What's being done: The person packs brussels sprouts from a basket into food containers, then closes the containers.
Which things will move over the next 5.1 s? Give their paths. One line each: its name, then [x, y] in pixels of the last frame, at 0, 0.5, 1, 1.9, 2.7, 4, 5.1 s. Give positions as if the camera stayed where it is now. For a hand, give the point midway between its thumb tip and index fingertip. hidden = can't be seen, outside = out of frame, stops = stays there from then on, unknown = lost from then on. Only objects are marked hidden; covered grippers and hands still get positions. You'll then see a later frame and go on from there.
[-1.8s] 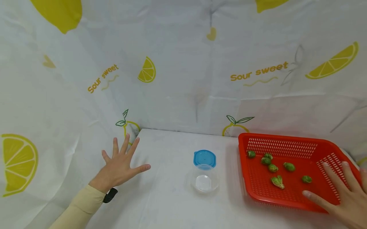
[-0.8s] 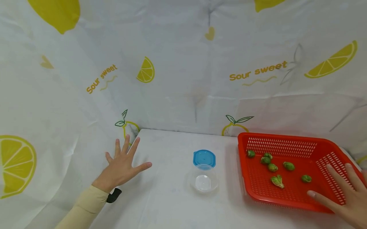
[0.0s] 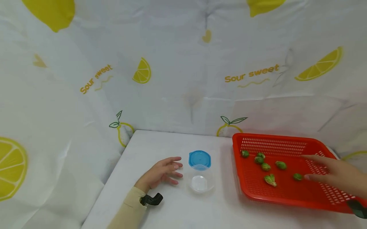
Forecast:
small brussels sprout: [298, 177] [298, 177] [298, 177] [297, 177] [292, 168] [197, 170] [192, 185]
left hand: [183, 163] [192, 170] stops
right hand: [310, 170] [309, 169] [307, 173] [302, 176] [298, 169] [200, 173] [196, 176]

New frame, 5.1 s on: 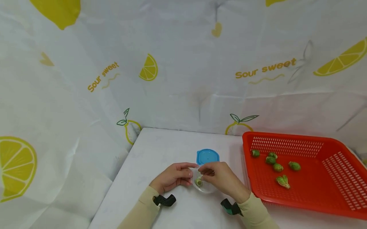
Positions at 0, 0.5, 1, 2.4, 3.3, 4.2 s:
right hand: [204, 176] [206, 175] [238, 163] [303, 160] [303, 165] [303, 165]

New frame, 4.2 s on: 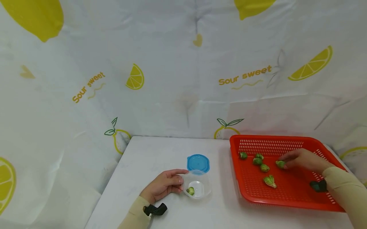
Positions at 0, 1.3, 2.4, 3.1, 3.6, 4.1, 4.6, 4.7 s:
oval green brussels sprout: [281, 164] [237, 167] [194, 178] [191, 180] stops
right hand: [287, 164] [242, 168] [198, 179] [195, 181] [194, 182] [194, 182] [206, 176] [214, 173]

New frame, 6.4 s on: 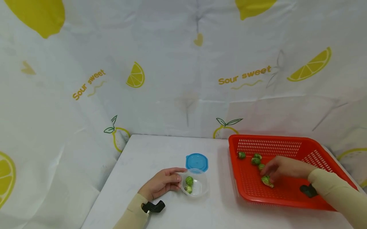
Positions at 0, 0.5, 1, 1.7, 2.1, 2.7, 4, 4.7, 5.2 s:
pale leafy brussels sprout: [267, 181] [266, 180] [267, 178] [262, 169] [250, 168] [215, 172] [192, 188] [194, 189] [194, 189]
right hand: [270, 178] [269, 180] [270, 177] [265, 168] [254, 168] [219, 172] [196, 185] [197, 180] [227, 164]

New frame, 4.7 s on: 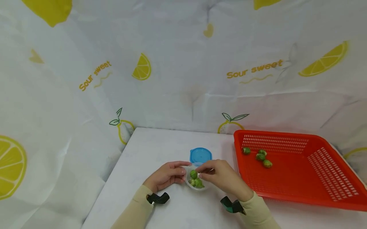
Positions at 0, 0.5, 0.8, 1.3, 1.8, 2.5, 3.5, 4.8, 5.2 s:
round yellow-green brussels sprout: [267, 163] [267, 163] [267, 163] [267, 163] [267, 163] [268, 164] [274, 161] [242, 158] [218, 158]
right hand: [202, 175] [233, 159] [259, 151] [275, 157] [276, 161] [273, 163] [279, 163] [248, 160] [223, 160]

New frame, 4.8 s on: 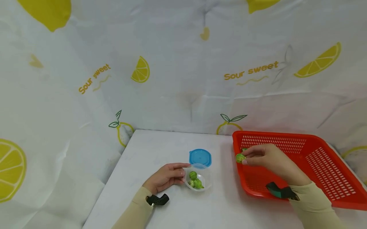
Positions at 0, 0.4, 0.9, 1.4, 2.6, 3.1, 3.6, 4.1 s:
round yellow-green brussels sprout: [240, 158] [216, 159] [202, 168] [201, 169] [203, 179] stops
right hand: [246, 160] [222, 161] [208, 169] [207, 171] [209, 173] [213, 168] [251, 149] [267, 155]

